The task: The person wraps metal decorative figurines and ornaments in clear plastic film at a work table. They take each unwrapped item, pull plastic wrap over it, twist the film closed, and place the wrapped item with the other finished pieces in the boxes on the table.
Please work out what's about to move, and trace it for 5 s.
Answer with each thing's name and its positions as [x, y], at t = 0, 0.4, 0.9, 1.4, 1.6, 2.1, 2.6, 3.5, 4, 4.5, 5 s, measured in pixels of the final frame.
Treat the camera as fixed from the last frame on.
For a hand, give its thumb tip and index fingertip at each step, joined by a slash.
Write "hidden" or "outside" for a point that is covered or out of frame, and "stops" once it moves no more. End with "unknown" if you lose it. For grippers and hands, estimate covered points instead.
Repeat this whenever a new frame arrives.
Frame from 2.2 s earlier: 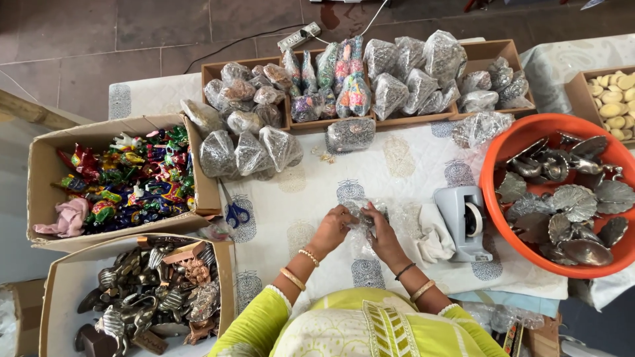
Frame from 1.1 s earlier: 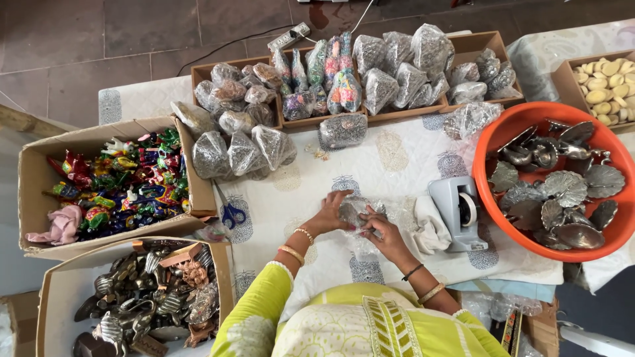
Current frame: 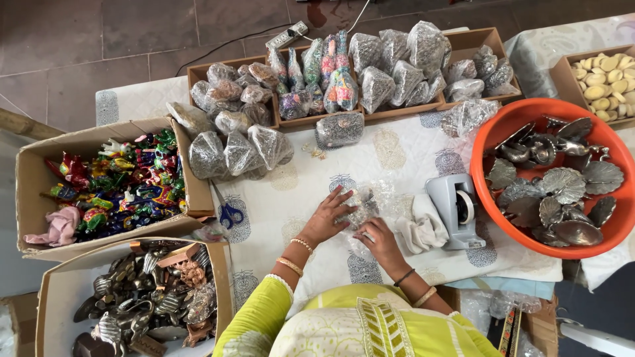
right hand: [355, 238]/[361, 234] [359, 237]/[365, 238] [375, 248]/[375, 240] [377, 245]/[380, 237] [362, 249]/[366, 230] [352, 229]/[355, 224] [350, 213]/[356, 206] [375, 210]/[375, 211] [376, 209]/[379, 202] [364, 208]/[362, 204] [358, 202]/[358, 197]

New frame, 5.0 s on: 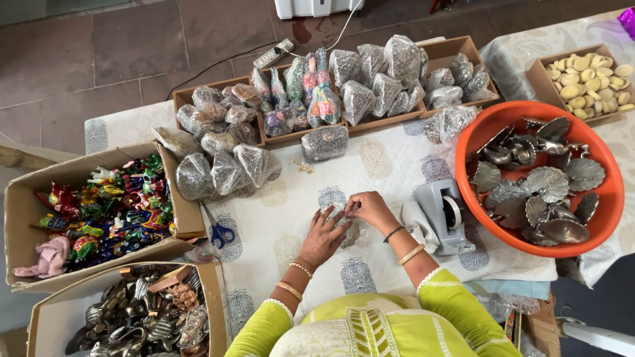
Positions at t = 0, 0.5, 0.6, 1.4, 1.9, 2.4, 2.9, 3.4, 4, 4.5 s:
clear bubble wrap sheet: [354, 222] [354, 221] [354, 221] [363, 219] [352, 221] [365, 218] [367, 222] [367, 220] [365, 218] [362, 217]
right hand: [348, 214]/[347, 209] [349, 213]/[351, 202] [350, 213]/[351, 203] [383, 196]/[382, 194] [350, 212]/[349, 205] [413, 212]/[415, 203] [469, 245]/[468, 241] [465, 244]/[469, 244] [473, 261]/[478, 255] [455, 259]/[453, 260]

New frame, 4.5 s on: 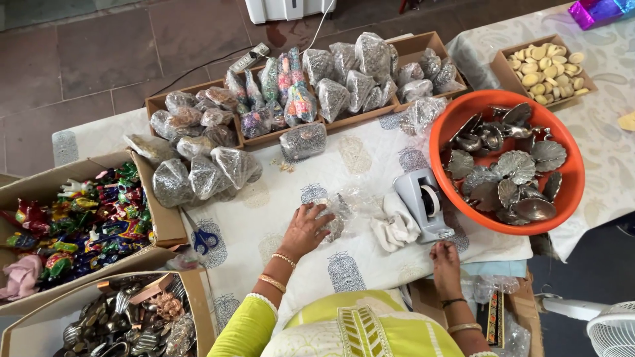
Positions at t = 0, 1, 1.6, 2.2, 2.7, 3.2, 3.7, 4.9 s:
clear bubble wrap sheet: [345, 210] [340, 208] [335, 211] [328, 217] [328, 219] [328, 219] [328, 220] [350, 211]
strip of clear tape: [440, 241] [329, 221] hidden hidden hidden hidden hidden hidden
left hand: [329, 233]/[333, 218] [326, 233]/[329, 212] [327, 235]/[331, 213] [328, 228]/[317, 195] [327, 225]/[322, 198] [326, 225]/[322, 200] [327, 222]/[320, 196] [333, 229]/[335, 208]
right hand: [438, 245]/[435, 246] [328, 223]/[330, 220] [328, 219]/[343, 205] [329, 223]/[336, 205] [332, 223]/[334, 206] [334, 224]/[334, 205] [334, 223]/[334, 207] [360, 237]/[368, 205]

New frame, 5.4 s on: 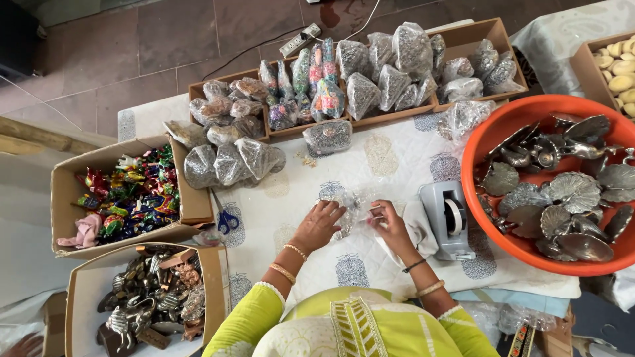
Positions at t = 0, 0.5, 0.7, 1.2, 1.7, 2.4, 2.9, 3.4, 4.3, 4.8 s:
right hand: [366, 221]/[371, 209] [350, 216]/[353, 204] [350, 212]/[355, 191] [360, 195]/[362, 188] [352, 197]/[351, 194] [371, 205]/[369, 196] [366, 204]/[363, 197] [370, 205]/[368, 192] [356, 210]/[356, 190] [351, 205]/[356, 192]

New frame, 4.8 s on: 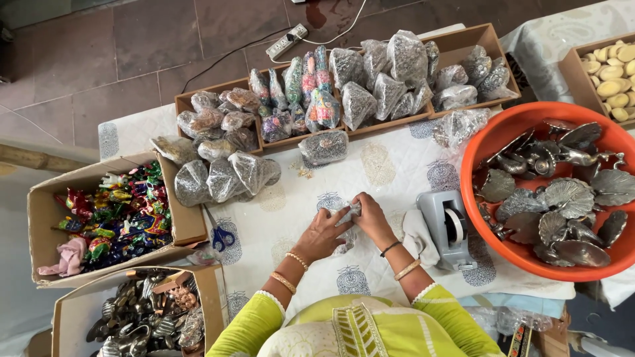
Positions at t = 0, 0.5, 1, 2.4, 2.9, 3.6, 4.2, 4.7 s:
silver metal figurine: [347, 224] [337, 219] [336, 219] [337, 223] [333, 225] stops
clear bubble wrap sheet: [348, 221] [337, 215] [336, 217] [337, 221] [333, 225] stops
left hand: [343, 244]/[352, 224] [336, 239]/[345, 214] [335, 239]/[342, 216] [337, 243]/[343, 218] [334, 240]/[338, 217] [335, 241]/[340, 218] [336, 242]/[345, 217] [337, 240]/[345, 206]
right hand: [351, 215]/[356, 202] [348, 210]/[348, 202] [347, 209]/[343, 201] [346, 211]/[350, 206] [342, 212]/[342, 208] [345, 214]/[346, 207] stops

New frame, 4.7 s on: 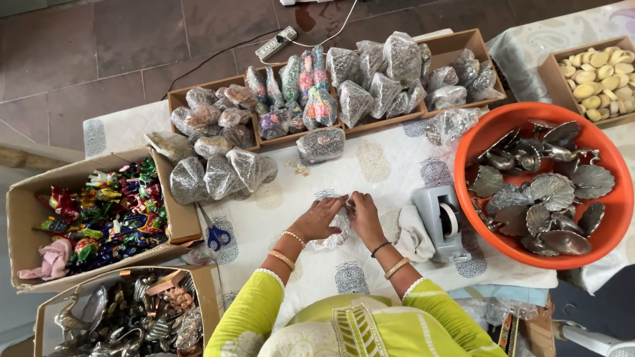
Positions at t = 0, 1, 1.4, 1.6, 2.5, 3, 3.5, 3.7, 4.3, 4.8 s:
strip of clear tape: hidden hidden hidden hidden hidden hidden [455, 245] [455, 247] [459, 256] [452, 259]
right hand: [348, 209]/[351, 202] [348, 209]/[350, 201] [347, 208]/[351, 200] [347, 208]/[350, 201] [346, 204]/[346, 197] [451, 235]/[454, 231] [461, 249]/[461, 244] [461, 250]/[461, 247] [466, 266]/[466, 262] [447, 265]/[445, 267]

